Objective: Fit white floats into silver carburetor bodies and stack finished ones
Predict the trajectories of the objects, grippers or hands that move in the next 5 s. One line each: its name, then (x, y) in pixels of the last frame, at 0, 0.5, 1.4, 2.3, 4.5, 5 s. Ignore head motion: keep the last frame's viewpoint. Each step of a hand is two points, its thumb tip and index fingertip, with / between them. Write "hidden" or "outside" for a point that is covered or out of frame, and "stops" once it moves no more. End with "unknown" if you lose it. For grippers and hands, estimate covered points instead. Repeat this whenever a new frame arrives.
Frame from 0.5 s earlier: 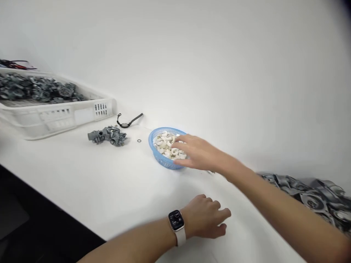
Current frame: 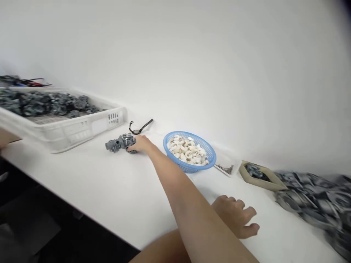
silver carburetor body: (128, 142) (164, 175) (261, 235) (243, 236) (246, 231) (249, 230)
right hand: (127, 150)/(136, 143) (176, 184)/(165, 166) outside/(266, 221) (263, 259)/(264, 236) unknown

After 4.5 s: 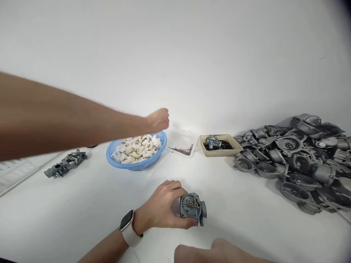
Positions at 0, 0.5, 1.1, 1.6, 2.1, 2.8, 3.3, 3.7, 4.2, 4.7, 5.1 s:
white plastic float: hidden hidden (135, 150) (193, 187) (195, 191) (189, 203) stops
left hand: (195, 227)/(186, 205) (194, 229)/(186, 200) (196, 230)/(188, 201) (194, 224)/(193, 203) (193, 222)/(196, 201) (193, 221)/(196, 193) (197, 214)/(196, 198) (201, 220)/(195, 195) (201, 218)/(196, 190) (202, 222)/(195, 195) (196, 213)/(196, 198)

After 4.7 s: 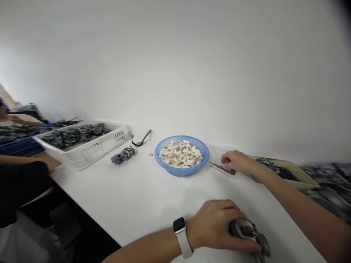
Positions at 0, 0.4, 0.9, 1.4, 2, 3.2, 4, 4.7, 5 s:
thin metal hinge pin: hidden (258, 214) (257, 224) (254, 226) hidden hidden hidden hidden hidden
left hand: (267, 261)/(251, 224) (256, 247)/(256, 228) (253, 244)/(255, 227) (252, 242)/(252, 226) (255, 243)/(252, 226) (253, 242)/(251, 226) (256, 256)/(254, 226) (250, 250)/(257, 225) (249, 251)/(259, 230)
right hand: (226, 165)/(224, 166) (258, 216)/(254, 213) (262, 229)/(258, 223) (256, 224)/(252, 221) (255, 214)/(247, 209) (262, 210)/(249, 202) (263, 208)/(251, 210) (274, 261)/(247, 219) (273, 262)/(246, 222)

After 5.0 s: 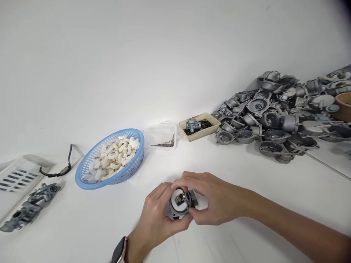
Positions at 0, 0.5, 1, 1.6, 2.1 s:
silver carburetor body: (182, 202) (181, 201) (181, 202) (182, 204) (188, 205)
white plastic float: (178, 200) (178, 200) (178, 201) (179, 203) (188, 203)
left hand: (184, 211)/(186, 189) (186, 211)/(184, 186) (186, 212)/(185, 189) (169, 202)/(170, 177) (159, 194)/(160, 175)
right hand: (196, 210)/(173, 192) (195, 204)/(174, 190) (195, 204)/(176, 195) (191, 227)/(171, 188) (197, 223)/(188, 193)

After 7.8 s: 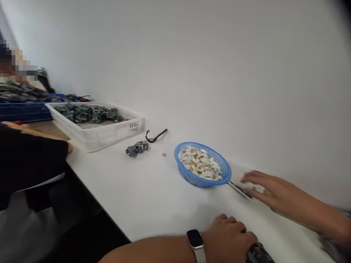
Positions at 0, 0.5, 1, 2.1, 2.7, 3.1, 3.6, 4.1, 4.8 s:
silver carburetor body: (259, 254) (261, 261) outside outside outside outside outside outside outside
white plastic float: hidden hidden hidden (213, 170) (286, 262) outside (282, 258) (262, 255) (263, 261)
left hand: outside/(252, 248) outside/(252, 247) outside/(255, 249) outside/(262, 255) outside/(261, 256) outside/(261, 256) outside/(267, 247) outside/(260, 247) outside/(255, 252)

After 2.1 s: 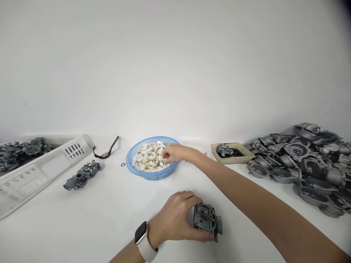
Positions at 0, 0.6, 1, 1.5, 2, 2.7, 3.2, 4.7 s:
white plastic float: (165, 157) (212, 208) (215, 210) (207, 208) (203, 211) (204, 215) stops
left hand: (215, 246)/(206, 209) (210, 239)/(206, 211) (209, 238)/(206, 211) (210, 231)/(206, 202) (209, 224)/(201, 205) (213, 235)/(199, 211) (214, 235)/(199, 210) (211, 228)/(207, 209)
right hand: (167, 164)/(165, 161) (206, 201)/(203, 203) (214, 206)/(208, 206) (216, 206)/(210, 203) (216, 192)/(205, 181) (198, 163)/(199, 159) (193, 162)/(195, 158) (216, 208)/(214, 206)

